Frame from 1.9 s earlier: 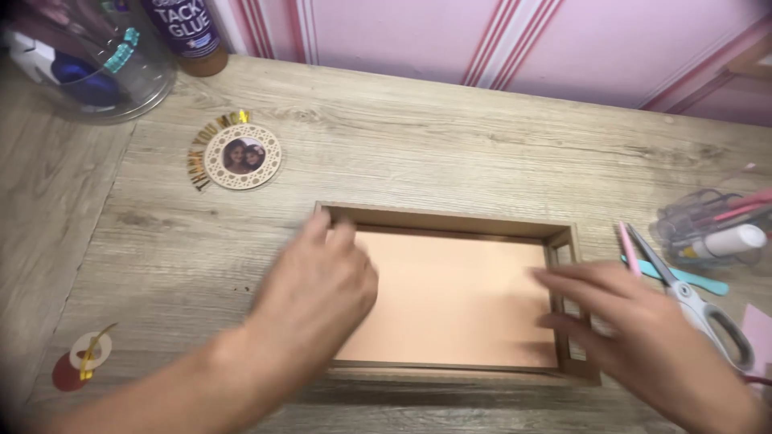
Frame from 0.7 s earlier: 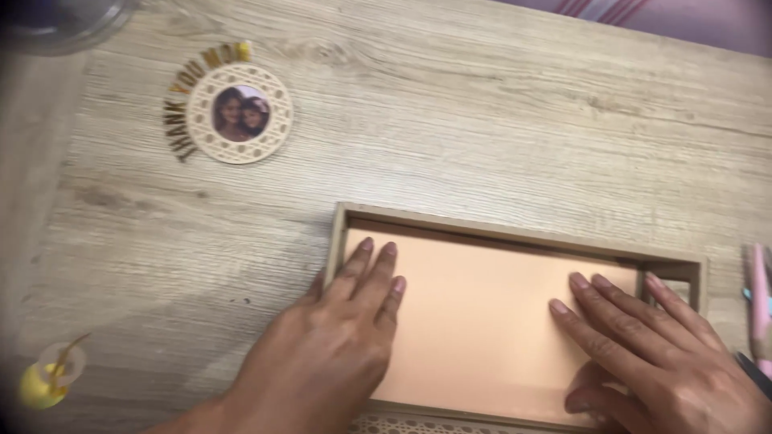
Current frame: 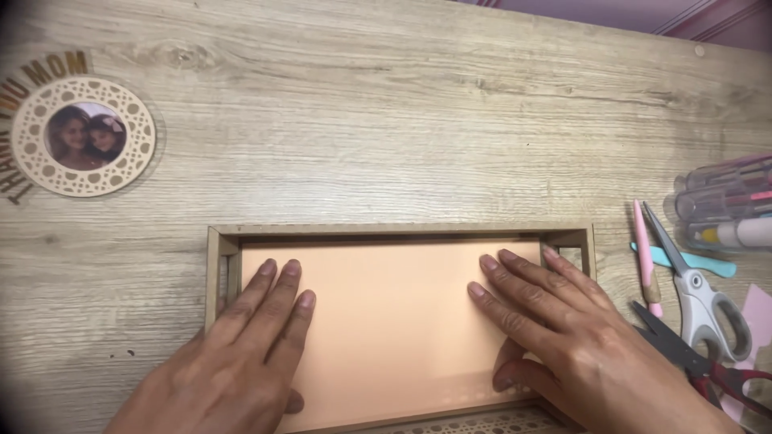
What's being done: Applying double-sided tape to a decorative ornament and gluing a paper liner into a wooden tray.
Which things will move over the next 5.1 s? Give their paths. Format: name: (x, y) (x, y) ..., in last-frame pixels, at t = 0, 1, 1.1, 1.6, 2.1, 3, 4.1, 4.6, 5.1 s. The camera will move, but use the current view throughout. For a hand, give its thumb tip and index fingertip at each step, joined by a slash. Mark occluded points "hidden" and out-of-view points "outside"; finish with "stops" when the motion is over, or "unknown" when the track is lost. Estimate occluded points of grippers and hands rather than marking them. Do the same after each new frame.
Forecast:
left hand: (283, 387)/(305, 299) (279, 396)/(294, 286) (274, 394)/(294, 285) (281, 385)/(303, 286) (281, 385)/(306, 286) (476, 375)/(522, 332) (280, 352)/(178, 243) (278, 348)/(205, 270) (282, 360)/(209, 213)
right hand: (499, 378)/(471, 286) (581, 354)/(560, 285) (542, 370)/(514, 294) (514, 372)/(494, 280) (516, 369)/(500, 281) (629, 311)/(602, 238) (417, 407)/(354, 346) (417, 404)/(352, 343) (421, 405)/(358, 345)

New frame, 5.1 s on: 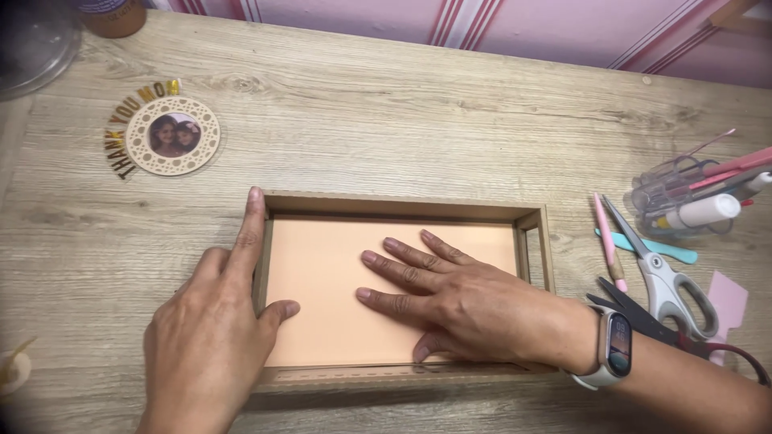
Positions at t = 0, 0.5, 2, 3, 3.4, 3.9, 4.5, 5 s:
left hand: (301, 310)/(255, 190) (252, 283)/(252, 194) (343, 311)/(348, 243) (295, 266)/(315, 212) (293, 244)/(309, 206) (289, 242)/(301, 210) (296, 289)/(293, 243) (280, 278)/(283, 257)
right hand: (411, 353)/(360, 296) (423, 341)/(369, 281) (401, 319)/(368, 262) (371, 303)/(320, 267) (330, 282)/(301, 288) (293, 353)/(248, 375) (300, 328)/(342, 302) (462, 331)/(483, 301)

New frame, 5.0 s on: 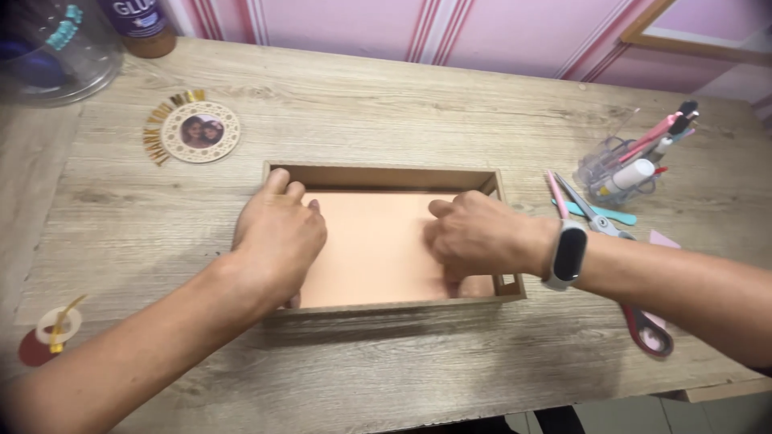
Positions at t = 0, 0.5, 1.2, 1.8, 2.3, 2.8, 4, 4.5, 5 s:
wooden tray with peach paper liner: (388, 241) (388, 241) (388, 241) (388, 241) (416, 144) (411, 205) (402, 203) stops
left hand: (303, 242)/(303, 229) (300, 238)/(303, 240) (447, 275)/(484, 252) (379, 204)/(432, 164) (263, 185)/(253, 142) (252, 207)/(261, 168) (324, 256)/(296, 171) (323, 255)/(297, 175) (304, 192)/(283, 138)
right hand: (454, 288)/(469, 260) (471, 256)/(484, 253) (533, 259)/(506, 237) (552, 238)/(547, 199) (528, 204)/(533, 187) (502, 239)/(549, 209) (365, 216)/(348, 189) (378, 217)/(366, 195) (533, 152)/(531, 145)

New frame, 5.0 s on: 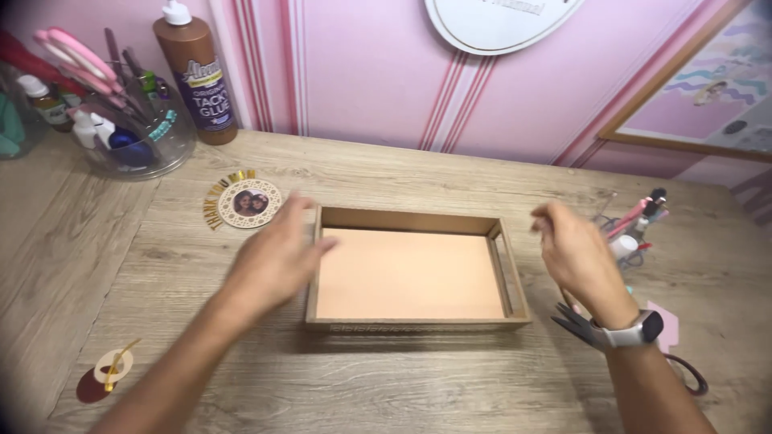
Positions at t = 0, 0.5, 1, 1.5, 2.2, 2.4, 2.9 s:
wooden tray with peach paper liner: (413, 270) (429, 252) (418, 244) (394, 250) stops
left hand: (330, 257)/(315, 211) (307, 249)/(296, 204) (298, 256)/(308, 201) (310, 228)/(297, 194) (331, 263)/(316, 209) (330, 265)/(313, 207) (306, 257)/(286, 218)
right hand: (526, 228)/(524, 223) (511, 286)/(549, 232) (508, 275)/(535, 218) (502, 235)/(508, 213) (427, 248)/(419, 233) (451, 242)/(456, 230) (533, 243)/(517, 228)

